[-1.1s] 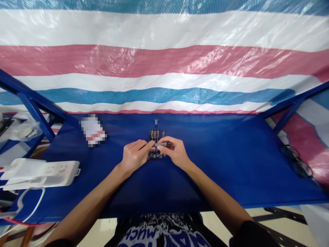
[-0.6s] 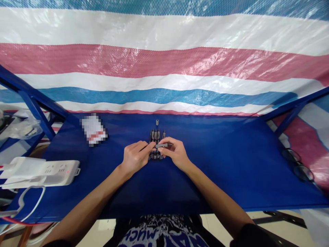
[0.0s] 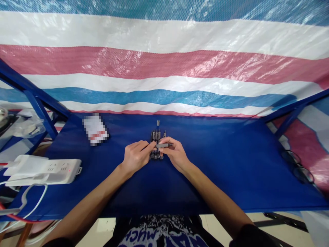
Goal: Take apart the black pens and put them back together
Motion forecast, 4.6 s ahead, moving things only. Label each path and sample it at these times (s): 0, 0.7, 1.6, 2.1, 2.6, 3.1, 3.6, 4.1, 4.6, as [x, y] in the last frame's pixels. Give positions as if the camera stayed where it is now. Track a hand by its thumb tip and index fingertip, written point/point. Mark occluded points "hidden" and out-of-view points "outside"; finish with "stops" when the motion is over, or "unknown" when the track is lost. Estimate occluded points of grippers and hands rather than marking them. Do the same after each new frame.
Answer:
left hand: [152, 146]/[156, 143] [157, 149]/[158, 149] [154, 146]/[155, 144] [157, 149]/[157, 148] [153, 146]/[154, 143] [152, 146]/[155, 143] [153, 147]/[155, 144] [157, 150]/[157, 147] [152, 145]/[154, 143]
right hand: [159, 149]/[161, 145] [161, 148]/[162, 153] [160, 148]/[157, 146] [164, 149]/[158, 149] [161, 146]/[159, 146] [160, 148]/[159, 146] [160, 149]/[161, 146] [165, 147]/[162, 152] [160, 146]/[158, 145]

